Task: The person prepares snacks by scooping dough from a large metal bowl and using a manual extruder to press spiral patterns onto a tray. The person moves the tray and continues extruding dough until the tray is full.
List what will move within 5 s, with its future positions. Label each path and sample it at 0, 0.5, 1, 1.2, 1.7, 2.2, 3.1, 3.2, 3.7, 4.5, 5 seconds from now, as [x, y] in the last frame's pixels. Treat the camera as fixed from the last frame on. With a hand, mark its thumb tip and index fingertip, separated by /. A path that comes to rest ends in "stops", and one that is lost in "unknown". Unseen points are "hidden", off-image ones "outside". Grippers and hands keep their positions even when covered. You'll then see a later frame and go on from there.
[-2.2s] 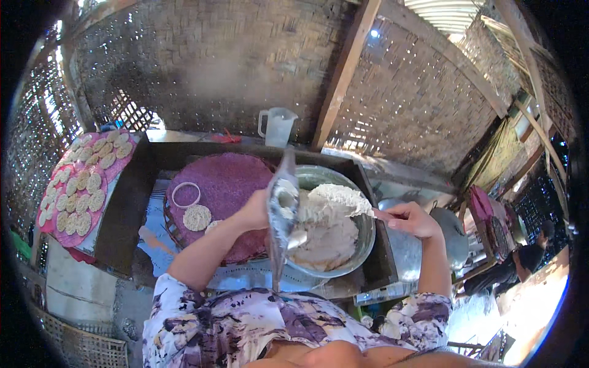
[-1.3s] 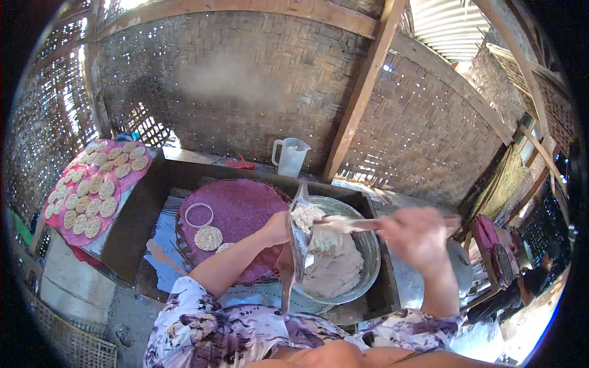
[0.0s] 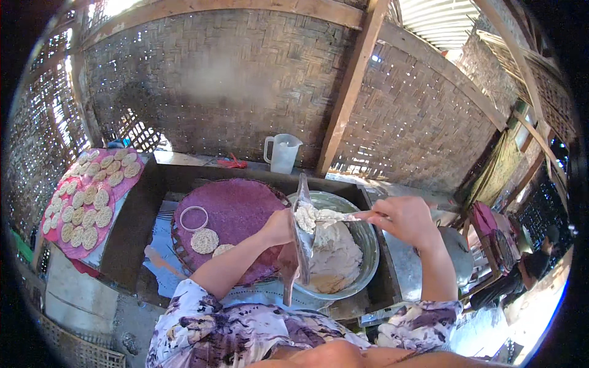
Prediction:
wooden dough spatula: [361, 216] [364, 215] [363, 218] [358, 223] [345, 238] [347, 245] [335, 244] [332, 243] [335, 272] [338, 278] [340, 283]
dough extruder barrel with dark handles: [303, 224] [301, 223] [306, 230] [310, 228] [303, 210] [302, 212] [268, 188] [269, 190] [259, 187] [272, 209] [213, 199]
white extruder plunger with wooden handle: [289, 262] [288, 265] [289, 266] [290, 264] [296, 251] [298, 253] [288, 247] [287, 248] [282, 246] [304, 215] [276, 252]
left hand: [303, 231]/[304, 220] [305, 229]/[305, 219] [310, 235]/[308, 228] [312, 234]/[310, 227] [307, 211]/[309, 205] [303, 210]/[305, 206] [271, 198]/[276, 200] [272, 200]/[277, 201] [262, 199]/[268, 198] [272, 188]/[282, 191] [241, 209]/[246, 185]
right hand: [373, 221]/[385, 216] [359, 223]/[359, 218] [357, 229]/[355, 221] [355, 232]/[352, 223] [346, 239]/[351, 232] [342, 248]/[348, 241] [336, 250]/[339, 243] [325, 248]/[328, 242] [337, 278]/[340, 272] [352, 272]/[353, 271] [314, 235]/[266, 247]

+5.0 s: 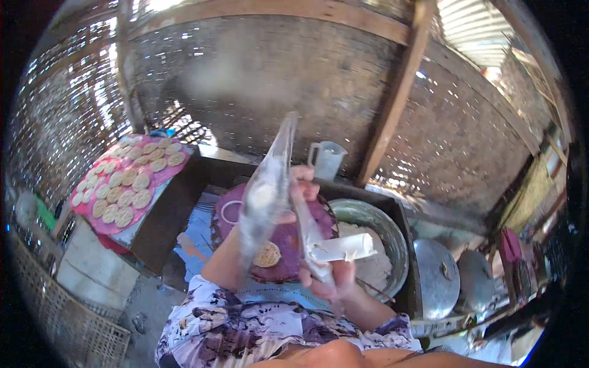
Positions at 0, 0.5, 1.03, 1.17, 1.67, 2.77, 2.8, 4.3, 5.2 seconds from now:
dough extruder barrel with dark handles: [265, 194] [238, 208] [232, 209] [225, 199] [229, 204] [239, 194] [239, 194] [207, 200] [186, 244]
white extruder plunger with wooden handle: [318, 252] [262, 190] [229, 195] [240, 187] [249, 180] [248, 181] [248, 181] [218, 193] [168, 230]
white ring mold: [233, 213] [233, 213] [233, 213] [233, 213] [233, 213] [233, 213] [233, 213] [233, 213] [288, 238]
left hand: [291, 206]/[298, 185] [250, 228]/[249, 208] [244, 224]/[239, 207] [243, 218]/[238, 198] [198, 162]/[213, 130] [197, 148]/[214, 151] [199, 149]/[215, 152] [220, 202]/[217, 194] [173, 222]/[184, 221]
right hand: [354, 240]/[308, 246] [263, 230]/[267, 177] [234, 225]/[237, 182] [253, 205]/[253, 205] [281, 186]/[265, 225] [266, 188]/[264, 207] [267, 188]/[266, 207] [247, 192]/[248, 201] [303, 230]/[308, 231]

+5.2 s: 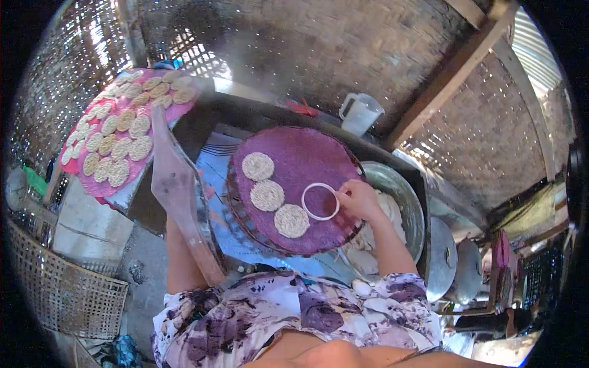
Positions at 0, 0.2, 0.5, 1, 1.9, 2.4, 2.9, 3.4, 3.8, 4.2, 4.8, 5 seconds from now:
dough extruder barrel with dark handles: [199, 201] [217, 197] [228, 194] [237, 198] [250, 200] [272, 185] [337, 205] [331, 205] [328, 198] [335, 210] [360, 179] [385, 203]
white extruder plunger with wooden handle: [177, 184] [192, 178] [205, 176] [215, 180] [254, 192] [296, 188] [358, 198] [344, 199] [340, 189] [346, 205] [372, 177] [413, 208]
white ring mold: [320, 201] [329, 216] [324, 218] [320, 218] [321, 217] [326, 219] stops
left hand: [184, 175]/[197, 171] [207, 174]/[215, 170] [238, 194]/[228, 176] [220, 180]/[227, 174] [272, 207]/[263, 184] [292, 201]/[288, 185] [295, 116]/[331, 124] [280, 134]/[308, 141] [275, 126]/[300, 134] [283, 143]/[303, 157] [364, 196]/[362, 180] [371, 217]/[375, 207]
right hand: [338, 193]/[341, 194] [346, 210]/[349, 211] [342, 216]/[345, 216] [339, 214]/[342, 214] [337, 215]/[342, 217] [344, 219]/[333, 223] [376, 213]/[359, 233] [367, 214]/[362, 236] [362, 204]/[364, 222] [368, 218]/[370, 236] [378, 198]/[381, 194] [402, 204]/[420, 183]

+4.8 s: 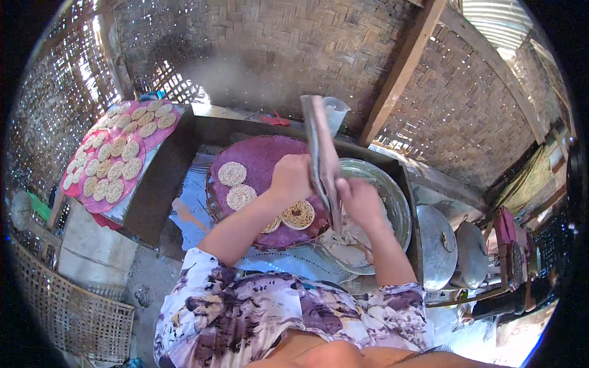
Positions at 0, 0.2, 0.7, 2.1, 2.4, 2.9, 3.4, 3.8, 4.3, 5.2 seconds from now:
wooden dough spatula: [356, 245] [356, 245] [356, 245] [376, 255] [378, 256] [405, 218] [401, 209] [425, 192] [414, 195] [421, 190]
dough extruder barrel with dark handles: [318, 170] [347, 188] [331, 204] [256, 200] [280, 196] [347, 209] [340, 198] [340, 192] [352, 202] [335, 186]
white extruder plunger with wooden handle: [329, 166] [360, 181] [420, 245] [310, 225] [314, 231] [335, 236] [324, 237] [325, 230] [330, 233] [319, 225]
left hand: [324, 185]/[320, 171] [335, 204]/[337, 193] [326, 216]/[332, 202] [272, 205]/[277, 193] [290, 199]/[295, 193] [351, 216]/[350, 200] [347, 207]/[344, 193] [345, 201]/[340, 188] [354, 206]/[351, 193] [343, 190]/[342, 182]
right hand: [337, 183]/[343, 182] [349, 179]/[361, 156] [440, 221]/[457, 211] [384, 256]/[383, 253] [385, 257]/[389, 255] [421, 226]/[411, 217] [386, 215]/[383, 207] [433, 207]/[439, 196] [407, 206]/[412, 201] [422, 201]/[428, 193]

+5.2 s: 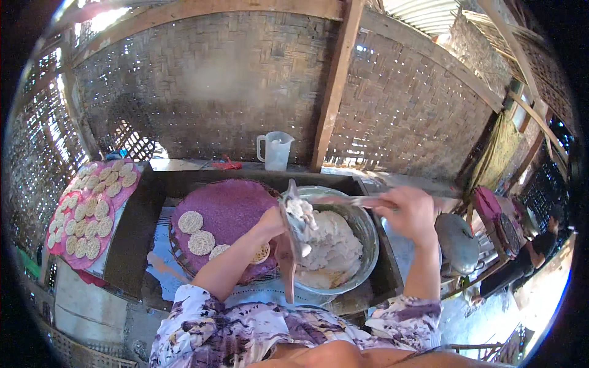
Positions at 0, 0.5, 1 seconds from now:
wooden dough spatula: [373, 201] [324, 224] [353, 224]
dough extruder barrel with dark handles: [295, 216] [311, 223] [311, 220]
white extruder plunger with wooden handle: [287, 256] [314, 263] [313, 256]
left hand: [303, 218]/[302, 211] [317, 217]/[319, 212] [312, 221]/[311, 214]
right hand: [376, 212]/[380, 203] [332, 240]/[333, 230] [357, 239]/[361, 230]

